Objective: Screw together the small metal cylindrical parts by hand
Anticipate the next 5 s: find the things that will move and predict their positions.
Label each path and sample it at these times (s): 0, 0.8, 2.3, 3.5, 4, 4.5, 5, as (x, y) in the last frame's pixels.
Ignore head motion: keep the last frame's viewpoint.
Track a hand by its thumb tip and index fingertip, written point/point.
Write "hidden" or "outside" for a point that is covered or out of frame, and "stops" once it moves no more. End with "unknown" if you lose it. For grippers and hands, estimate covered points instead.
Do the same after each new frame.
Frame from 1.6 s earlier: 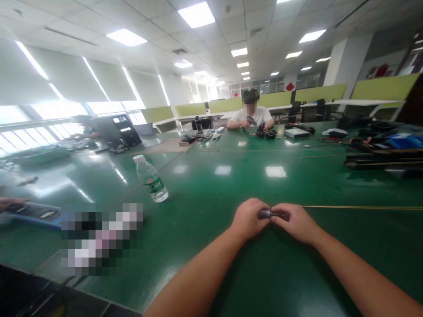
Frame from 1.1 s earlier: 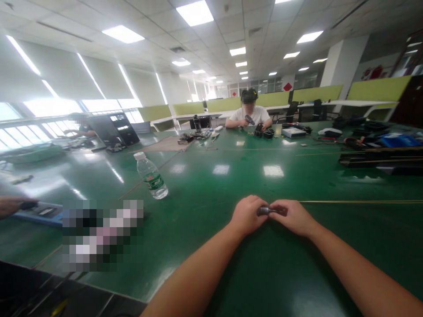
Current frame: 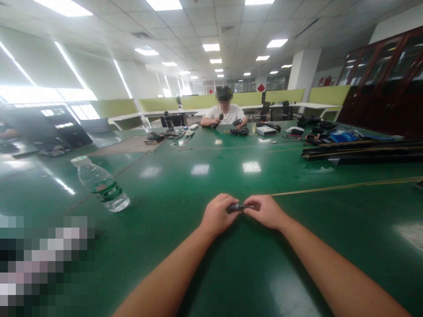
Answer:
small metal cylindrical part with stem: (234, 208) (229, 205) (106, 259) (106, 259) (139, 234) (162, 218) (241, 203)
left hand: (238, 211)/(238, 204) (233, 209)/(233, 202) (228, 215)/(234, 198) unknown
right hand: (246, 211)/(243, 209) (247, 208)/(246, 207) (249, 208)/(251, 209) (247, 208)/(247, 210) (247, 209)/(247, 210) (247, 211)/(246, 211) (250, 212)/(252, 210)

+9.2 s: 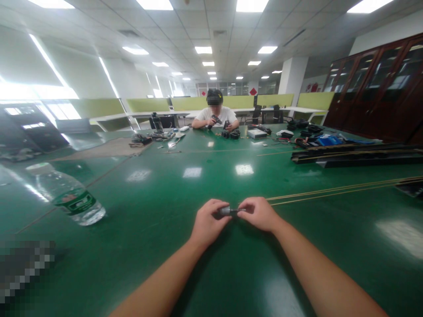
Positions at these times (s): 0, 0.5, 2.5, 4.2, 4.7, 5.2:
small metal cylindrical part with stem: (225, 211) (224, 210) (47, 311) (47, 311) hidden hidden
right hand: (239, 214)/(238, 212) (242, 213)/(241, 211) (242, 212)/(250, 217) (241, 215)/(243, 215) stops

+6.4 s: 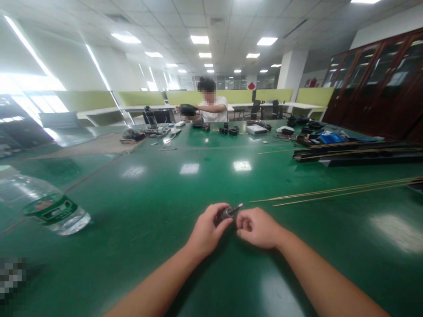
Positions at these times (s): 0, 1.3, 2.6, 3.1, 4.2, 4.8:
small metal cylindrical part with stem: (225, 213) (229, 217) (226, 214) (226, 214) (216, 205) (183, 213)
left hand: (229, 220)/(230, 208) (233, 224)/(233, 211) (231, 220)/(231, 210) (231, 220)/(231, 209) (222, 207)/(218, 202) (195, 221)/(187, 209)
right hand: (242, 232)/(241, 231) (241, 223)/(237, 217) (243, 221)/(241, 216) (244, 218)/(243, 216) (247, 210)/(248, 213) (241, 215)/(245, 218)

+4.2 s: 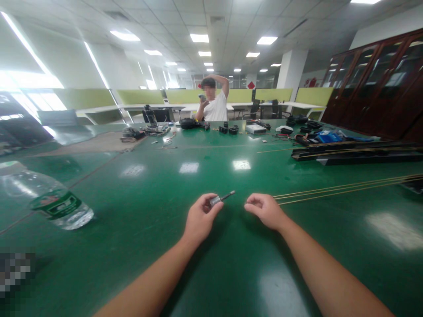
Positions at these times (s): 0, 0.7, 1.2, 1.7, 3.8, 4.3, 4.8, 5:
small metal cylindrical part with stem: (216, 201) (184, 208) (139, 247) outside outside (94, 270) (126, 236) (202, 204)
left hand: (222, 203)/(217, 198) (196, 216)/(188, 204) unknown
right hand: (245, 206)/(247, 209) (240, 211)/(244, 214) (239, 213)/(241, 214) (241, 217)/(242, 215) (239, 218)/(240, 218) (239, 218)/(240, 217) (239, 219)/(240, 218) (240, 208)/(243, 217)

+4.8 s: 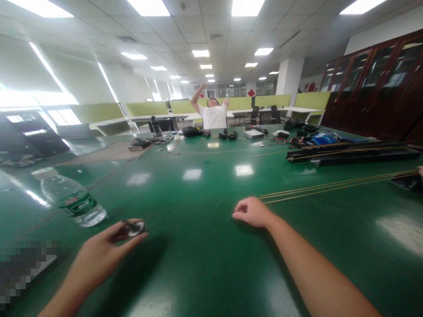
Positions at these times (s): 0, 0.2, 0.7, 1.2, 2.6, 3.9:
small metal cylindrical part with stem: (135, 229) (200, 202) (224, 206) (227, 203) (229, 207) (228, 206)
left hand: (145, 233)/(140, 224) (208, 209)/(205, 201) (226, 209)/(228, 200) (228, 209)/(227, 196) (231, 213)/(233, 204) (230, 212)/(231, 203)
right hand: (234, 216)/(236, 216) (235, 206)/(238, 214) (231, 208)/(234, 217) (235, 212)/(235, 210) (237, 211)/(234, 210) (239, 210)/(237, 209)

